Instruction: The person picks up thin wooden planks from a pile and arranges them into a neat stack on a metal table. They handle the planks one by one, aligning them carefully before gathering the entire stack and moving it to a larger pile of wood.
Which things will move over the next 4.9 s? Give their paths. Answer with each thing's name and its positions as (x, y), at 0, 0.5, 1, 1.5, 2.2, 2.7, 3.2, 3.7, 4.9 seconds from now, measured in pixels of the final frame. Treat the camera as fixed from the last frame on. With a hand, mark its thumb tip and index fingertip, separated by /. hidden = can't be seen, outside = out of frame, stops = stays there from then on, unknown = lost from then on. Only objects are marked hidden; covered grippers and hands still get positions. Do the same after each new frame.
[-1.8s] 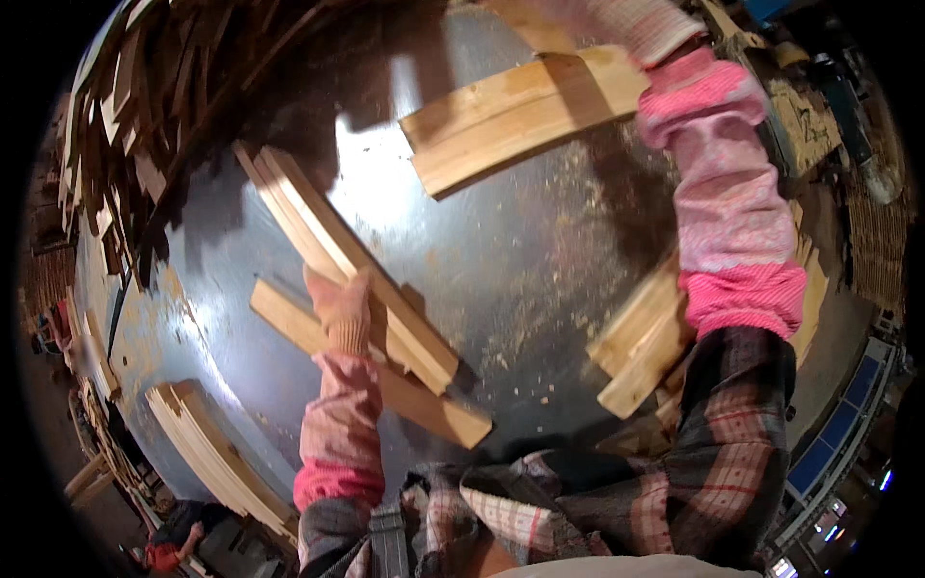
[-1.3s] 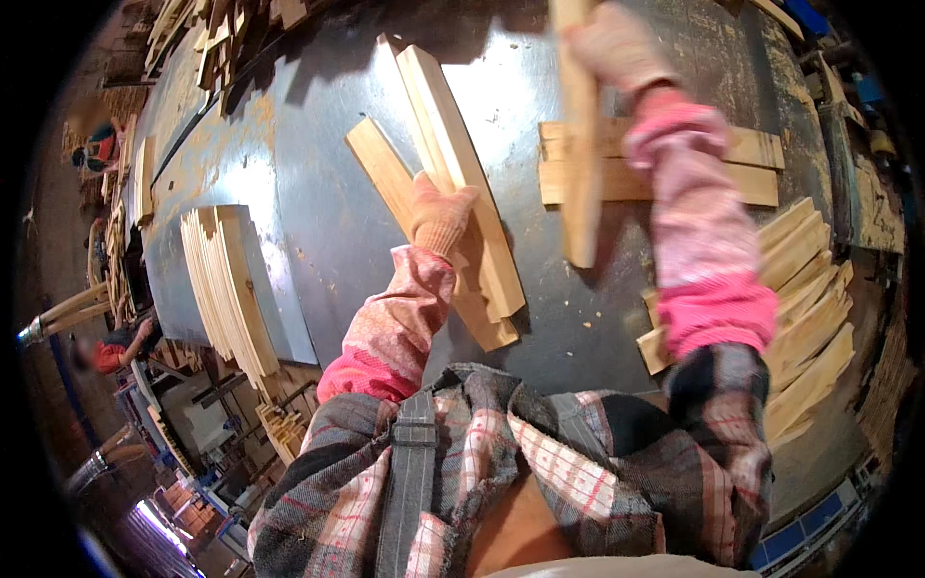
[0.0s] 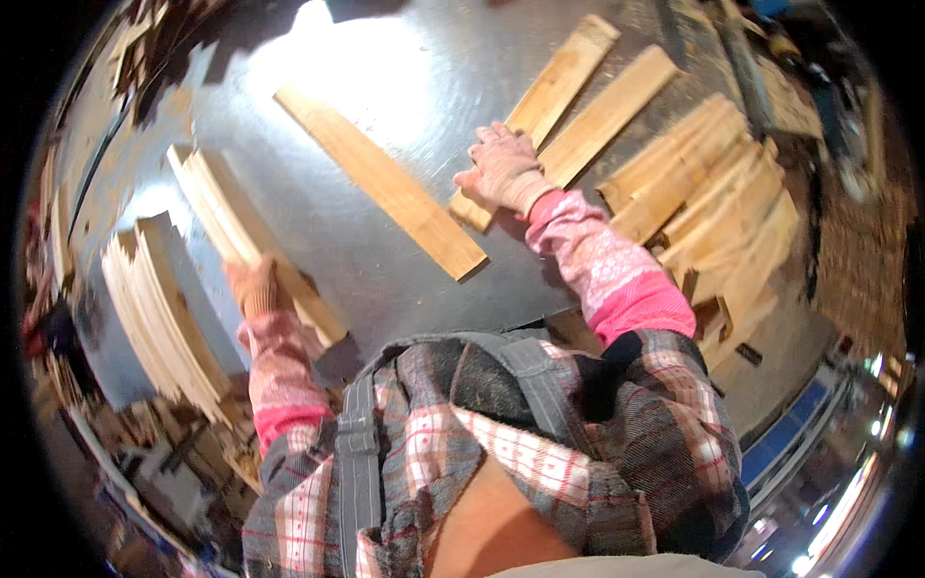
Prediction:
bundle of wooden planks: (253, 246) (267, 247) (254, 248) (258, 236) (228, 299) (213, 325) (245, 308) (266, 292) (183, 339)
knotty wooden plank: (538, 116) (578, 112) (614, 118) (612, 125) (448, 169) (352, 225) (272, 277) (287, 275) (202, 309)
pale wooden plank: (596, 127) (596, 127) (596, 127) (630, 135) (468, 154) (353, 207) (276, 268) (295, 267) (198, 315)
left hand: (266, 257)/(238, 261) (291, 256)/(255, 259) (284, 270)/(246, 269) (293, 268)/(241, 261) (211, 312)/(241, 277) (197, 332)/(211, 298) (219, 308)/(234, 277) (255, 286)/(270, 269) (168, 324)/(182, 309)
right hand: (462, 179)/(477, 148) (546, 169)/(592, 152) (557, 182)/(620, 177) (565, 196)/(610, 182) (495, 290)/(448, 247) (398, 304)/(379, 266) (300, 314)/(295, 280) (294, 298)/(298, 273) (203, 331)/(214, 298)

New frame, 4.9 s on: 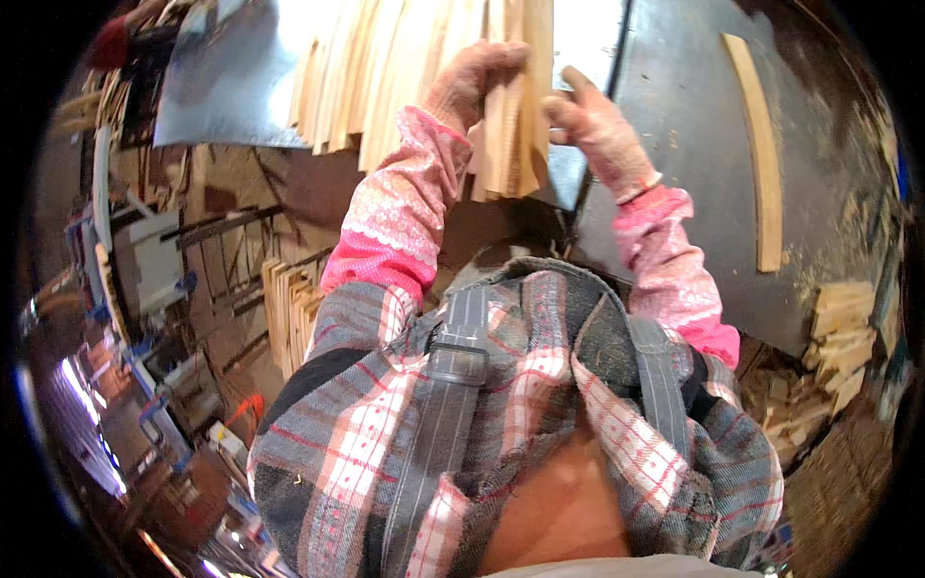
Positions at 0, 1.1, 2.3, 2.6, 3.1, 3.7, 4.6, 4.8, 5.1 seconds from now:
bundle of wooden planks: (516, 79) (506, 63) stops
long tan wooden plank: (760, 147) (760, 147) (769, 172) (760, 160) (745, 156) (426, 213) (259, 201) (244, 284) (270, 315)
pale wooden plank: (543, 79) (649, 103) (862, 371) hidden hidden hidden hidden hidden hidden
left hand: (507, 47)/(528, 55) (614, 105)/(596, 87) (768, 201)/(755, 168) (761, 206)/(751, 178) (745, 197)/(766, 162) (427, 268)/(423, 256) (275, 215)/(281, 217) (253, 276)/(256, 274) (267, 321)/(276, 319)
right hand: (545, 98)/(551, 85) (654, 154)/(638, 145) (851, 375)/(851, 377) (841, 272)/(858, 266) (753, 224)/(741, 181) (596, 107)/(588, 113) (338, 19)/(364, 16) (301, 33)/(317, 28) (281, 259)/(253, 251)

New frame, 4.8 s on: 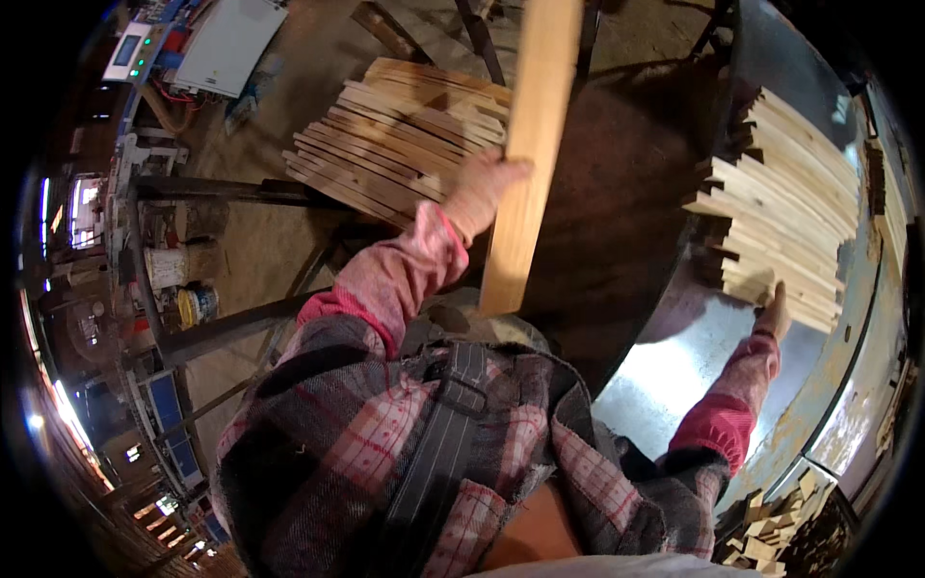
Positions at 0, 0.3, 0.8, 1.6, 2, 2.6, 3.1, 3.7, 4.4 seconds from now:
long tan wooden plank: (532, 152) (471, 130) (415, 145) hidden hidden hidden hidden hidden hidden
smooth wooden plank: hidden hidden hidden hidden (453, 519) (453, 519) (453, 519) (438, 522) (635, 436)
yellowish wooden plank: hidden hidden hidden hidden hidden (429, 515) (429, 515) (430, 500) (597, 456)
left hand: (541, 168)/(543, 163) (464, 116)/(466, 120) (410, 121)/(398, 110) (576, 37)/(581, 34) (710, 218)/(713, 227) (588, 417)/(587, 423) (480, 522)/(494, 517) (438, 508)/(456, 505) (645, 428)/(613, 431)
right hand: (789, 297)/(783, 302) (552, 229)/(579, 174) (489, 197)/(484, 177) (621, 155)/(628, 158) (618, 268)/(626, 287) (428, 381)/(429, 381) (426, 474)/(422, 478) (427, 493)/(434, 489) (567, 429)/(565, 429)

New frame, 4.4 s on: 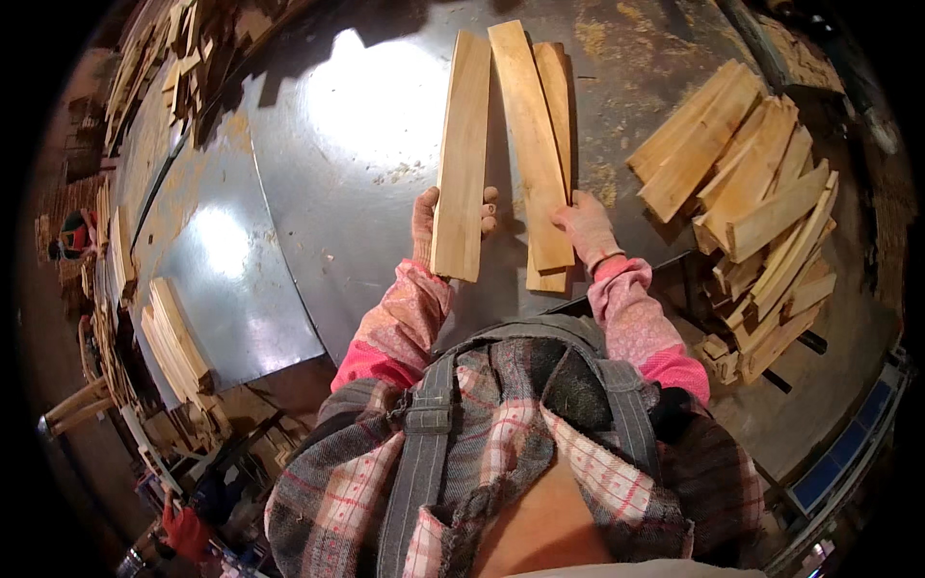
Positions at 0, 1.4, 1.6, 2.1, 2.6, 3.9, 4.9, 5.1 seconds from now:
smooth wooden plank: (461, 156) (426, 179) (429, 176) (449, 169) (450, 174) (454, 172) (448, 175) (477, 171)
yellowish wooden plank: (532, 144) (478, 163) (464, 172) (461, 170) (461, 177) hidden hidden hidden
brown wooden plank: (555, 152) (531, 161) (531, 161) (520, 157) (473, 182) hidden hidden hidden
thin wooden plank: (702, 144) (702, 144) (702, 144) (702, 144) (707, 132) (481, 170) (470, 165) hidden
thin wooden plank: hidden hidden hidden hidden (753, 161) (753, 161) (610, 126) (538, 148)
left hand: (430, 184)/(487, 184) (432, 211)/(434, 204) (437, 207)/(432, 203) (473, 199)/(451, 192) (477, 186)/(434, 158) (489, 183)/(419, 157) (486, 185)/(430, 159) (495, 176)/(451, 164)
right hand: (555, 209)/(562, 200) (493, 239)/(507, 233) (472, 253)/(486, 240) (508, 227)/(545, 184) (667, 153)/(710, 153) (498, 231)/(508, 206) (609, 147)/(617, 132) (511, 186)/(513, 171)

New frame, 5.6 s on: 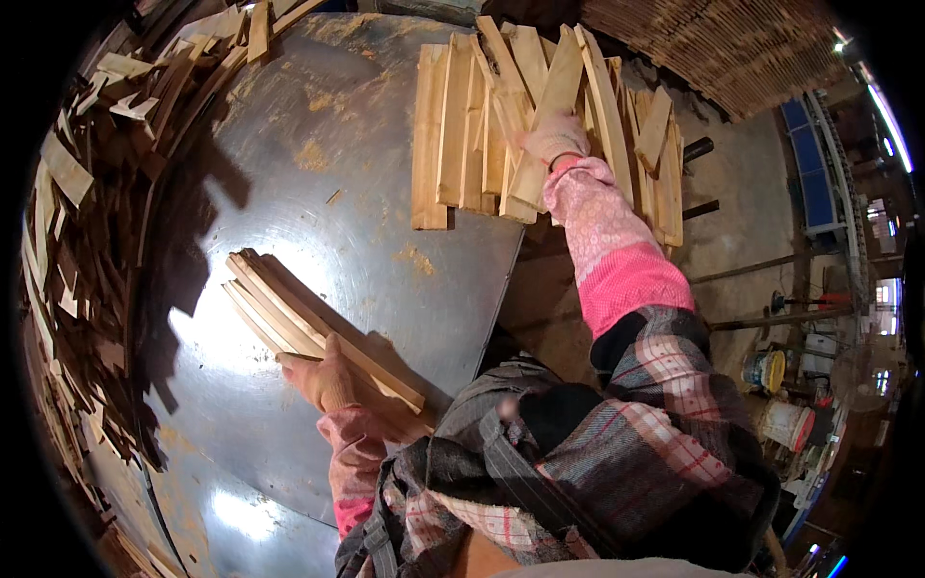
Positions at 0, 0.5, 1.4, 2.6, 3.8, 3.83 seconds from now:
smooth wooden plank: (303, 354) (317, 360) (313, 368) (317, 373) (308, 356) (315, 353)
wide pale wooden plank: (549, 123) (513, 143) (348, 332) hidden hidden hidden
knotty brown wooden plank: (504, 72) (504, 72) (504, 72) (294, 285) stops
thin wooden plank: hidden hidden (559, 109) (559, 109) (537, 106) (546, 115)
right hand: (515, 134)/(560, 119) (549, 192)/(511, 180) (440, 210)/(462, 173) (335, 317)/(338, 296) (517, 141)/(533, 125) (514, 141)/(518, 129)

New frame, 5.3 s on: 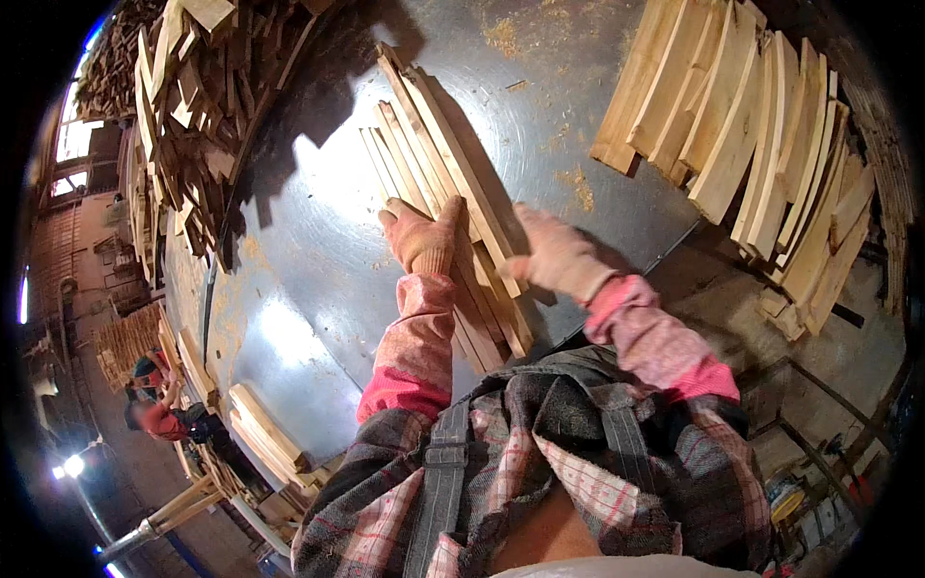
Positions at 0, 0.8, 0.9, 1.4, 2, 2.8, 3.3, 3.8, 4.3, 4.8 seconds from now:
thin wooden plank: (730, 137) (468, 184) (477, 191) (481, 192) hidden hidden hidden hidden hidden hidden
thin wooden plank: hidden (729, 127) (729, 127) (739, 125) (479, 185) (489, 183) (480, 178) hidden hidden hidden
thin wooden plank: hidden hidden (719, 89) (719, 89) (719, 89) (737, 87) (528, 119) (491, 166) stops
thin wooden plank: hidden hidden hidden (674, 71) (674, 71) (674, 71) (674, 71) (674, 71) (676, 70) (692, 67)
left hand: (456, 204)/(388, 207) (454, 183)/(394, 169) (464, 183)/(411, 161) (472, 180)/(424, 162) (465, 177)/(421, 161) (475, 162)/(433, 135) (475, 161)/(436, 140) (484, 162)/(433, 138) stops
right hand: (513, 266)/(530, 207) (511, 297)/(515, 262) (530, 262)/(534, 229) (711, 186)/(741, 169) (519, 272)/(529, 218) (690, 140)/(744, 128) (571, 220)/(569, 177) (611, 135)/(649, 116) (639, 99)/(665, 85) (692, 96)/(691, 91)

